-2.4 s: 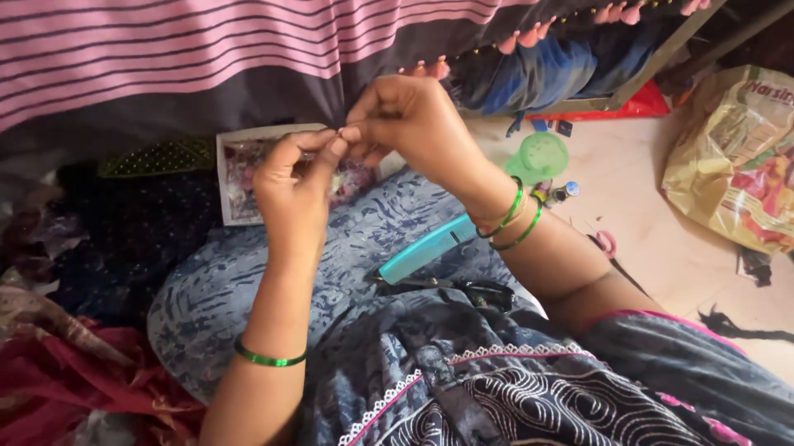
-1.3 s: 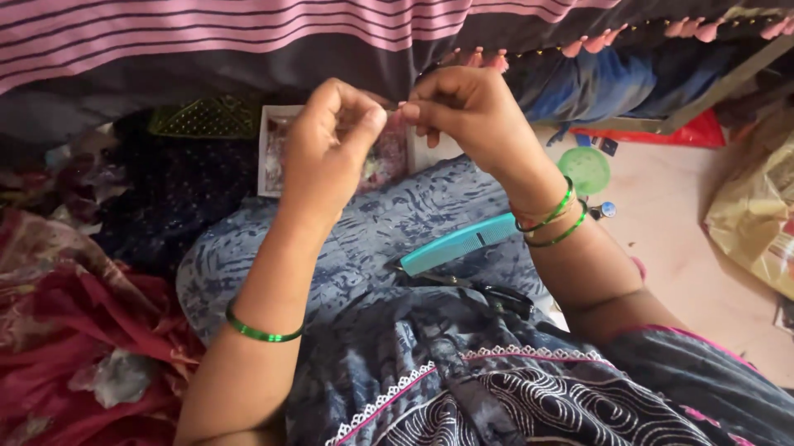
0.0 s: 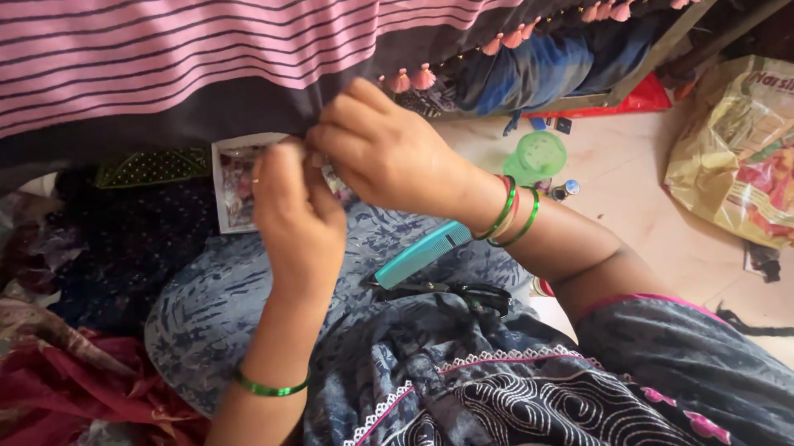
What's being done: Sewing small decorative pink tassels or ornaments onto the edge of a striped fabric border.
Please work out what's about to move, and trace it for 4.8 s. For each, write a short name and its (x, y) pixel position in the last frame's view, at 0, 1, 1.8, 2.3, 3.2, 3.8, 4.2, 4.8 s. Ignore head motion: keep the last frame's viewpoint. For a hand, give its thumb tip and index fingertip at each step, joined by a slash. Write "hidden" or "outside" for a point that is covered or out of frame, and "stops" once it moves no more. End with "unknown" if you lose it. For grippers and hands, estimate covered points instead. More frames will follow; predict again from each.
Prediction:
small pink tassel: hidden (315, 147) (324, 166) (336, 133) hidden hidden (320, 175) (310, 160)
left hand: (315, 160)/(312, 156) (336, 163)/(330, 154) (302, 149)/(293, 161) (334, 147)/(331, 138) (314, 157)/(306, 154) (320, 168)/(320, 169) (321, 156)/(308, 163) (336, 184)/(332, 182)
right hand: (338, 162)/(314, 140) (356, 153)/(349, 145) (375, 156)/(333, 154) (372, 154)/(360, 147) (336, 156)/(321, 137) (356, 171)/(339, 149) (375, 142)/(382, 138) (363, 214)/(360, 210)

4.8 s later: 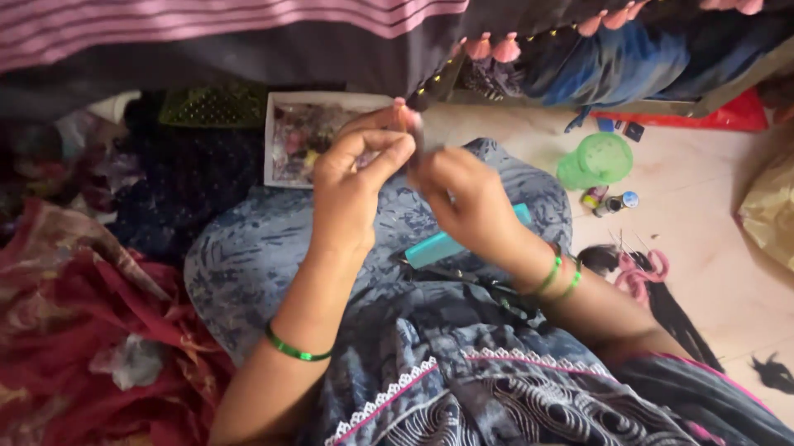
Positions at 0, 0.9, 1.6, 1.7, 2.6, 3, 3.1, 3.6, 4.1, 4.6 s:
black-handled scissors: (478, 285) (504, 210) (541, 156) (539, 150) (465, 124) (537, 237) (517, 280) (508, 280) (498, 280) (498, 280)
small pink tassel: (402, 116) (364, 90) (383, 96) (369, 91) (369, 103) (408, 76) (408, 76) (408, 76) (408, 76) (391, 100)
left hand: (408, 151)/(405, 148) (351, 110)/(341, 116) (393, 75)/(377, 98) (384, 87)/(380, 96) (382, 111)/(388, 101) (386, 154)/(392, 157) (396, 168)/(403, 167) (403, 169)/(410, 165) (354, 131)/(341, 76) (329, 65)/(371, 87)
right hand: (426, 187)/(424, 182) (531, 273)/(538, 257) (570, 220)/(580, 194) (562, 211)/(579, 180) (501, 178)/(528, 133) (545, 280)/(544, 248) (536, 311)/(525, 286) (408, 197)/(404, 202) (600, 157)/(604, 138) (599, 159)/(600, 152)

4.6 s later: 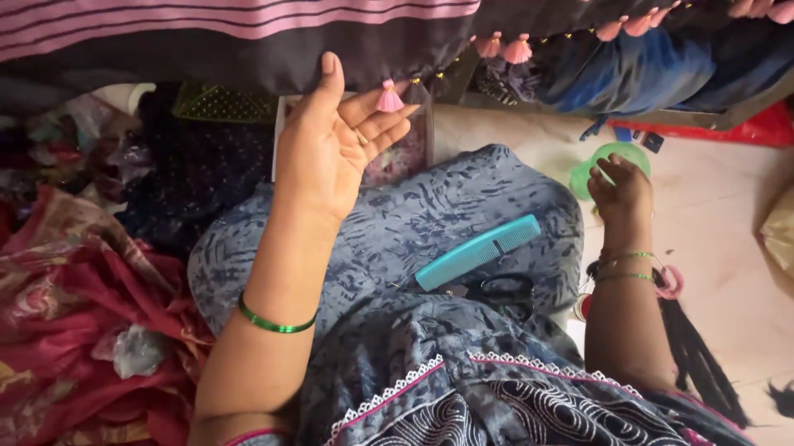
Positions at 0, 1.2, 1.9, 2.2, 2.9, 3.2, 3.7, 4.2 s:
black-handled scissors: (486, 291) (486, 291) (479, 294) (565, 297) (574, 147) (576, 145) (573, 148) (557, 184)
small pink tassel: (390, 98) (434, 69) (434, 69) (460, 86) (439, 100) (440, 96) (443, 91) (443, 75)
left hand: (326, 61)/(370, 83) (43, 32)/outside (276, 96)/(263, 72) (461, 61)/(460, 81) (439, 97)/(439, 106) (441, 92)/(441, 104) (444, 84)/(445, 97) (449, 69)/(454, 86)
right hand: (611, 160)/(613, 152) (688, 193)/(684, 191) (520, 325)/(507, 303) (599, 327)/(588, 311) (624, 207)/(616, 170) (624, 193)/(618, 167) (608, 205)/(612, 168) (580, 240)/(587, 192)

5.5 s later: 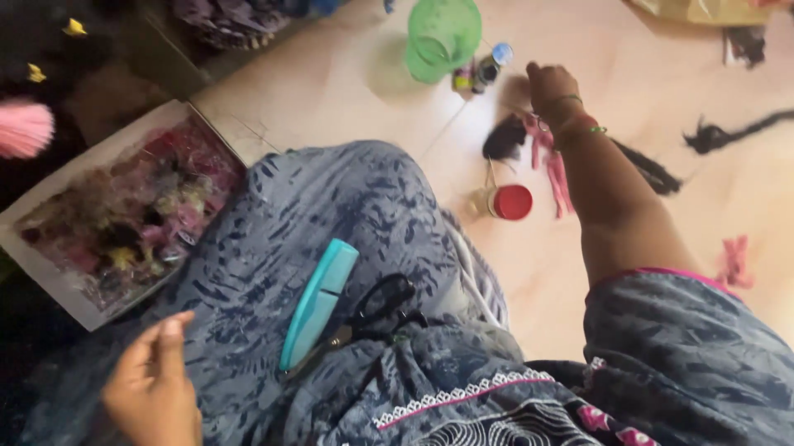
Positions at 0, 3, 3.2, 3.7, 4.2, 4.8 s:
turquoise comb: (318, 306) (428, 195) (436, 165) (402, 197) (400, 202) (402, 193)
pink thread bundle on a needle: (546, 155) (263, 268) (318, 233) (340, 272) (352, 265) (341, 260)
right hand: (539, 84)/(533, 76) (431, 200)/(398, 174) (433, 197)/(416, 181) (447, 205)/(447, 195) (427, 195)/(444, 184) (440, 206)/(432, 182)

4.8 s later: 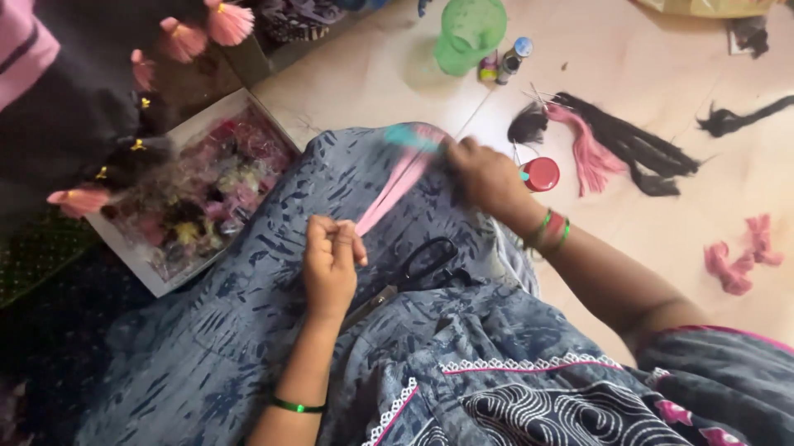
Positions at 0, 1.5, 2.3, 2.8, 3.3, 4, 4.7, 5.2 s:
turquoise comb: (434, 146) (516, 88) (486, 124) (437, 147) (442, 125) (453, 91) (409, 111) (454, 79)
pink thread bundle on a needle: (395, 188) (387, 186) (405, 172) (399, 177) (397, 174) (402, 178) (396, 186) (400, 178)
left hand: (348, 226)/(343, 236) (336, 229)/(333, 236) (338, 210)/(329, 193) (349, 202)/(351, 205) (356, 210)/(356, 215) (357, 219)/(354, 225) (351, 220)/(348, 227) (347, 222)/(345, 229)
right hand: (470, 162)/(462, 137) (523, 105)/(518, 111) (477, 119)/(474, 132) (462, 164)/(457, 150) (462, 151)/(464, 134) (465, 127)/(471, 116) (453, 141)/(453, 126) (462, 131)/(470, 121)

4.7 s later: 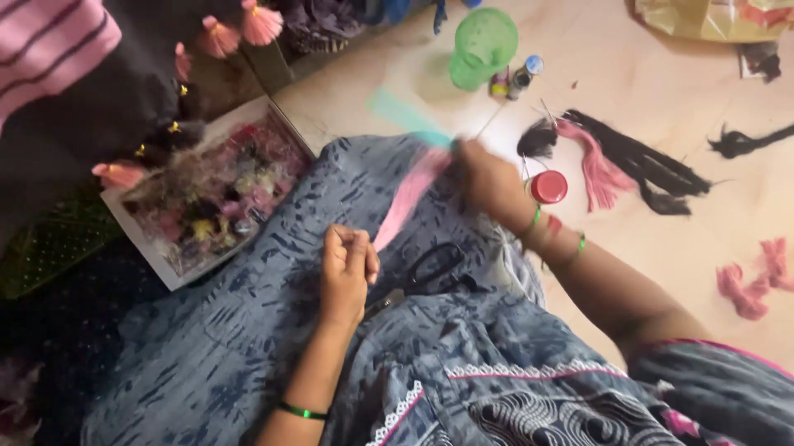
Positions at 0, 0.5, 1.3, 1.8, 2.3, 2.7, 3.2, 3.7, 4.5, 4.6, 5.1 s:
turquoise comb: (422, 125) (467, 96) (430, 160) (607, 59) (502, 159) (472, 335) (567, 171) (433, 171) (496, 122) (484, 115) (363, 330)
pink thread bundle on a needle: (406, 198) (410, 191) (399, 200) (141, 259) (150, 346) (334, 222) (433, 183) (418, 188) (394, 200) (340, 229) (311, 280)
left hand: (360, 230)/(356, 237) (356, 231)/(354, 238) (338, 231)/(336, 237) (57, 308)/(34, 319) (131, 312)/(126, 309) (354, 245)/(358, 236) (350, 202)/(354, 194) (350, 202)/(356, 203) (314, 226)/(315, 232) (260, 241)/(263, 245) (332, 274)/(323, 262)
right hand: (463, 157)/(464, 142) (473, 147)/(481, 138) (481, 177)/(481, 167) (601, 109)/(612, 105) (549, 158)/(537, 148) (369, 256)/(359, 256) (523, 151)/(512, 162) (480, 192)/(477, 176) (512, 159)/(519, 149) (508, 169)/(513, 157) (342, 270)/(326, 270)

